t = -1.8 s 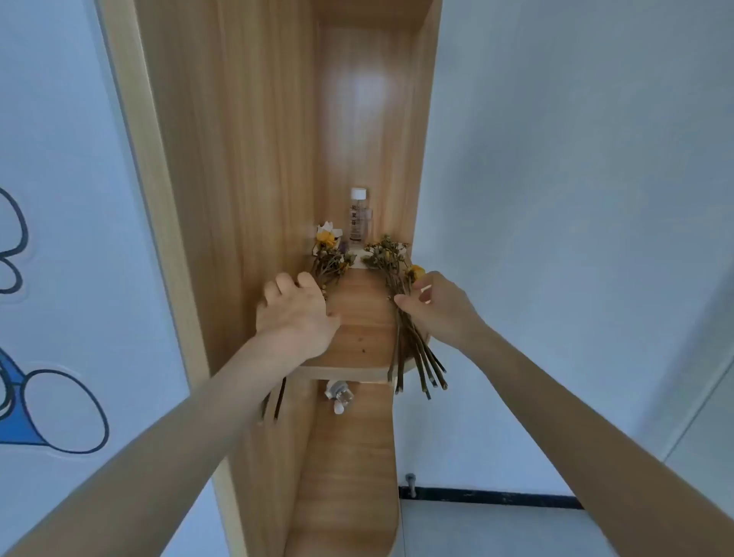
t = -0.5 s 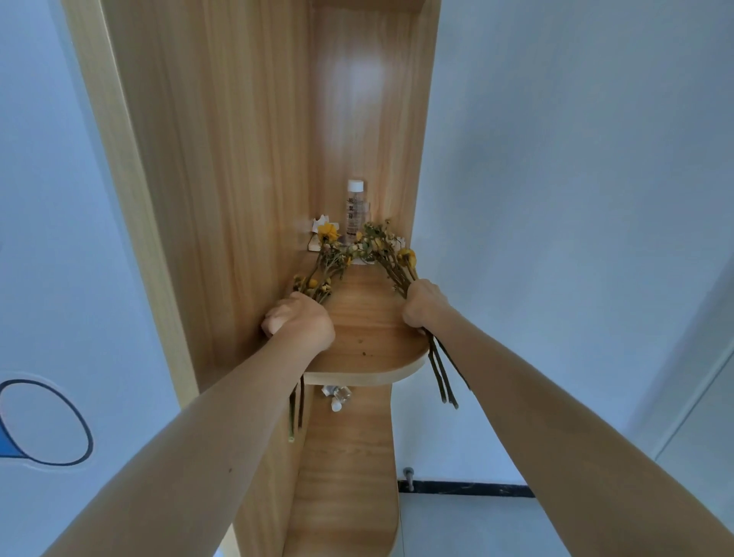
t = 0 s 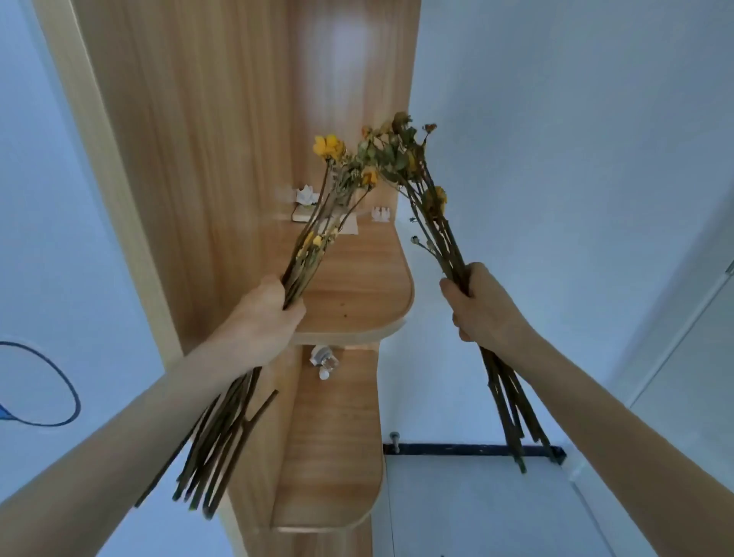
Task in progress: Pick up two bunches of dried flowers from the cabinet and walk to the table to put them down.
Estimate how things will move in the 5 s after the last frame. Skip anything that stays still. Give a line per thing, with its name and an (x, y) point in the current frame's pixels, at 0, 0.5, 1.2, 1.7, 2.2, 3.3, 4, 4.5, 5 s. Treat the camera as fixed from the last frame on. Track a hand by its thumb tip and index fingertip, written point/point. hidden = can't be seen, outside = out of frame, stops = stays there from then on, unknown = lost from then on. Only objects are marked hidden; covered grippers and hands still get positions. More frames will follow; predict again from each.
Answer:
bunch of dried yellow roses: (279, 304) outside outside outside outside hidden hidden hidden hidden
bunch of dried flowers with leaves: (461, 281) (523, 541) outside outside outside hidden hidden hidden hidden
left hand: (297, 297)/(287, 300) outside outside outside outside unknown
right hand: (440, 277)/(448, 284) outside outside outside unknown

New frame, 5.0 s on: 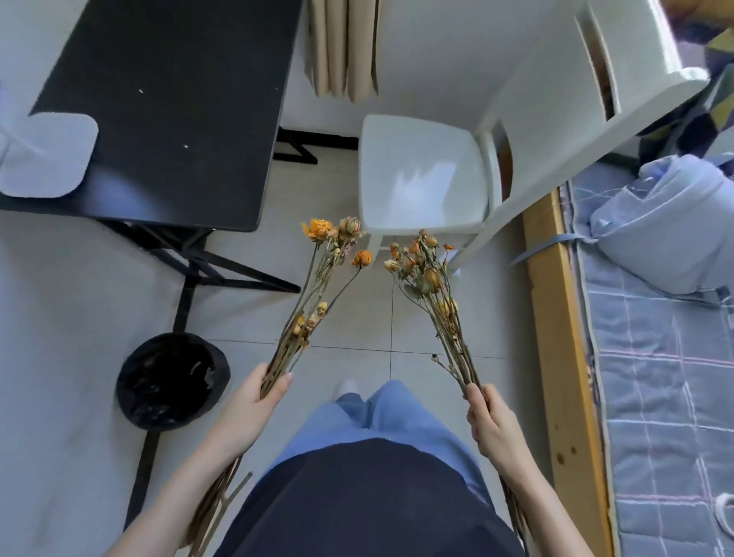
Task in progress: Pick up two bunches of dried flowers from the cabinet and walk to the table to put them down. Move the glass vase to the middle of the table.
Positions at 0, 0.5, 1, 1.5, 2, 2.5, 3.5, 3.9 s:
bunch of dried yellow roses: (283, 356) (304, 222) (262, 144) (170, 109) (130, 57) outside outside outside
bunch of dried flowers with leaves: (459, 356) (443, 193) (382, 103) (302, 46) outside outside outside outside
left hand: (292, 371)/(288, 383) (317, 231)/(306, 244) (277, 154)/(280, 173) (190, 129)/(196, 145) (155, 69)/(166, 86) outside/(188, 5) outside/(205, 14) outside
right hand: (468, 388)/(469, 409) (458, 215)/(463, 234) (401, 122)/(412, 140) (324, 66)/(340, 84) outside/(258, 16) outside outside outside

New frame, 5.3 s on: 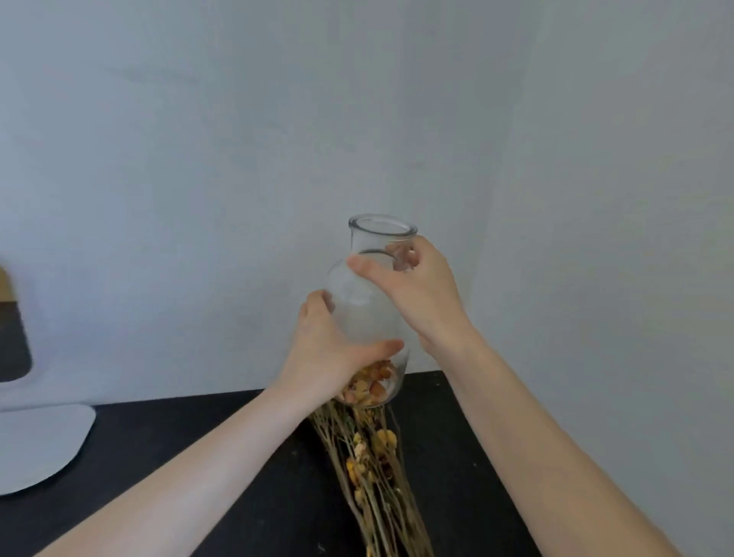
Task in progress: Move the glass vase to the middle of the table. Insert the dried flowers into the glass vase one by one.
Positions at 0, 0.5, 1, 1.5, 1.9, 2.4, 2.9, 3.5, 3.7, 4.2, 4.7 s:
clear glass vase with petals: (369, 312) (169, 517) (185, 530) (192, 513) stops
dried pale green rose stem: hidden hidden hidden hidden hidden hidden hidden (368, 482) (378, 461) (369, 469) (367, 393)
branched dried stem with orange buds: hidden hidden hidden hidden hidden hidden hidden (427, 479) (449, 475) (454, 474) (451, 399)
left hand: (403, 341)/(336, 286) outside/(161, 471) outside/(172, 485) (232, 555)/(175, 467) outside (367, 502)/(361, 519) (377, 501)/(363, 526) (374, 474)/(377, 498) (383, 451)/(387, 459) (375, 456)/(378, 458) (364, 345)/(379, 357)
right hand: (349, 253)/(379, 243) (121, 447)/(187, 387) (140, 474)/(203, 414) (152, 464)/(211, 404) (261, 441)/(289, 397) (419, 479)/(416, 470) (394, 504)/(408, 501) (419, 474)/(422, 477) (431, 456)/(433, 471) (443, 445)/(435, 452) (443, 370)/(429, 377)

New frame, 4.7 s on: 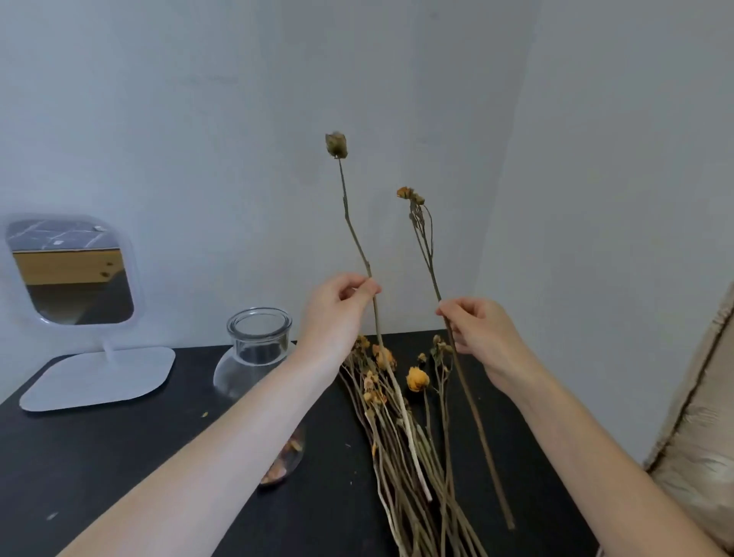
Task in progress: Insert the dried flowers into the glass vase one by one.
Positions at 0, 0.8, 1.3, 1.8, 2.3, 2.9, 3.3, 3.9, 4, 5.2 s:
dried pale green rose stem: (375, 310) (155, 128) (228, 283) (228, 295) stops
branched dried stem with orange buds: (447, 327) (349, 162) (341, 170) (354, 163) (299, 259) (292, 287) stops
long dried stem with small rust bloom: hidden hidden hidden hidden hidden hidden hidden (445, 434) (444, 438) (468, 433)
left hand: (373, 277)/(384, 285) (169, 170)/(187, 183) (239, 298)/(241, 306) (272, 359)/(263, 319) (281, 355)/(256, 321) (281, 355)/(254, 321) (300, 400)/(280, 387) (376, 427)/(363, 453) (375, 429)/(365, 455) (393, 414)/(377, 430)
right hand: (438, 301)/(429, 309) (352, 155)/(340, 165) (348, 157)/(333, 163) (362, 155)/(350, 160) (289, 270)/(287, 269) (279, 292)/(276, 292) (384, 330)/(382, 327) (436, 415)/(446, 434) (434, 420)/(444, 439) (449, 403)/(462, 420)

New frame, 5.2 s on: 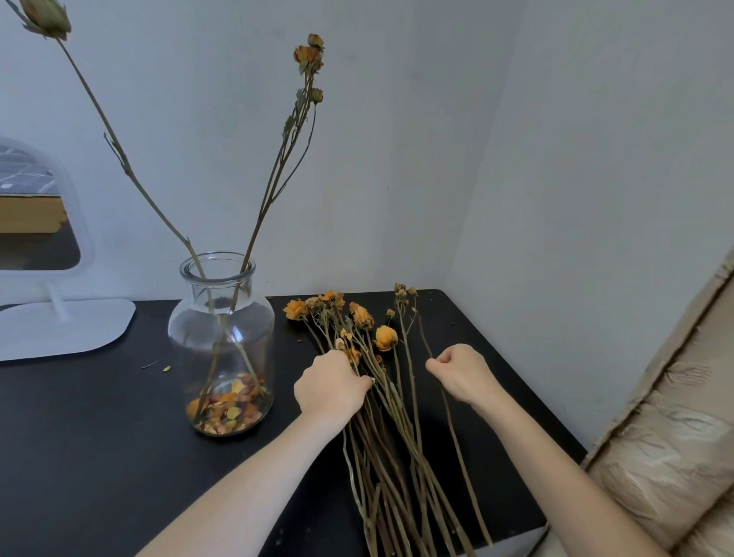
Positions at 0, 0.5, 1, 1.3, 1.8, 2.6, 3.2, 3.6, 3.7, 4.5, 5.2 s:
short dried stem with yellow bud: hidden (365, 367) (370, 304) (296, 244) (160, 155) (240, 332) stops
long dried stem with small rust bloom: (443, 390) (453, 395) (457, 380) (429, 272) (376, 157) (408, 36) (254, 124) (223, 227) (222, 228) (260, 236) (260, 246)
left hand: (368, 371)/(351, 387) (363, 359)/(352, 376) (368, 307)/(374, 312) (297, 253)/(305, 259) (150, 154)/(157, 156) (231, 311)/(214, 266) (249, 305)/(227, 265) (249, 302)/(226, 264) (250, 303)/(225, 264) (267, 288)/(231, 263) (344, 385)/(338, 387)
right hand: (425, 362)/(437, 378) (433, 354)/(447, 373) (453, 321)/(459, 344) (434, 237)/(424, 244) (376, 137)/(363, 151) (391, 47)/(374, 63) (239, 127)/(238, 142) (203, 230)/(216, 238) (199, 227)/(212, 233) (244, 242)/(247, 247) (417, 330)/(414, 331)

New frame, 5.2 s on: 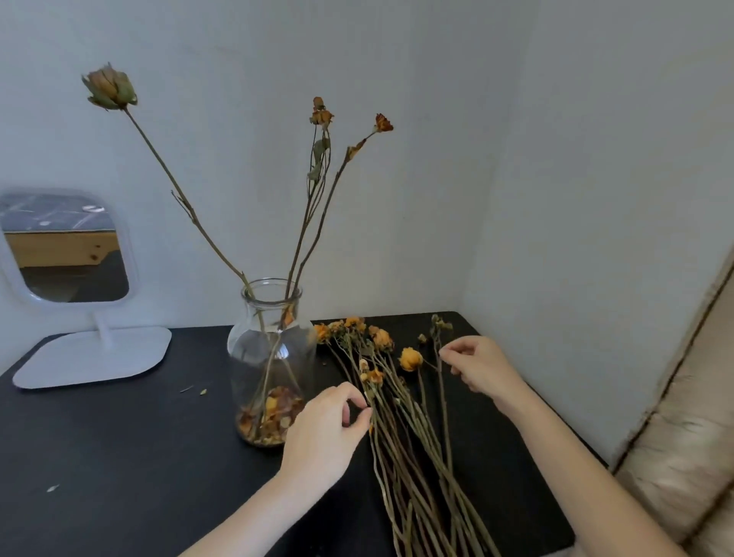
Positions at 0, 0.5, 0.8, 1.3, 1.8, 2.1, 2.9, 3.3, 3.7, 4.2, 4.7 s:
short dried stem with clustered buds: hidden hidden (386, 397) (390, 400) (398, 384) (401, 347) (128, 148) (135, 74) (233, 231) (270, 343) (270, 343)
dried yellow rose on pale stem: (415, 413) (427, 421) (429, 420) (447, 405) (460, 400) (458, 377) (392, 325) (402, 324) (392, 328) (383, 327) (392, 189)
left hand: (373, 404)/(368, 407) (376, 397)/(366, 411) (388, 386)/(379, 401) (385, 393)/(372, 408) (395, 370)/(390, 382) (399, 327)/(408, 335) (113, 105)/(148, 113) (123, 47)/(158, 51) (227, 189)/(237, 184) (259, 309)/(223, 303) (296, 325)/(273, 297)
right hand: (439, 351)/(436, 352) (402, 396)/(411, 396) (404, 395)/(412, 403) (420, 375)/(429, 390) (433, 351)/(430, 364) (442, 317)/(437, 324) (400, 260)/(392, 266) (410, 257)/(402, 261) (400, 265)/(391, 270) (390, 264)/(383, 267) (404, 171)/(394, 176)

